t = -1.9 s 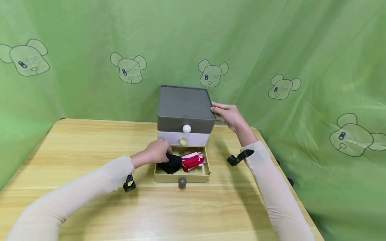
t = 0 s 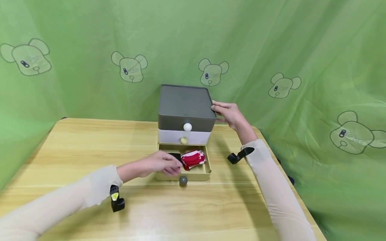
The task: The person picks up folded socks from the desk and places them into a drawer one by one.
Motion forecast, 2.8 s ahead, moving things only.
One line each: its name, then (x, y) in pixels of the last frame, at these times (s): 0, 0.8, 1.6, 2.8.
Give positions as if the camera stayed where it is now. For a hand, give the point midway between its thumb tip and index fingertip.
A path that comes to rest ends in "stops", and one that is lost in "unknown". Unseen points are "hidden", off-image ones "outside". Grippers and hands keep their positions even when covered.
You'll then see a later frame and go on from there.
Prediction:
black folded socks: (171, 161) (171, 161) (170, 157) (171, 148)
yellow drawer with gray knob: (183, 167) (183, 167) (184, 164) (183, 154)
left hand: (190, 166) (192, 181) (194, 175) (194, 162)

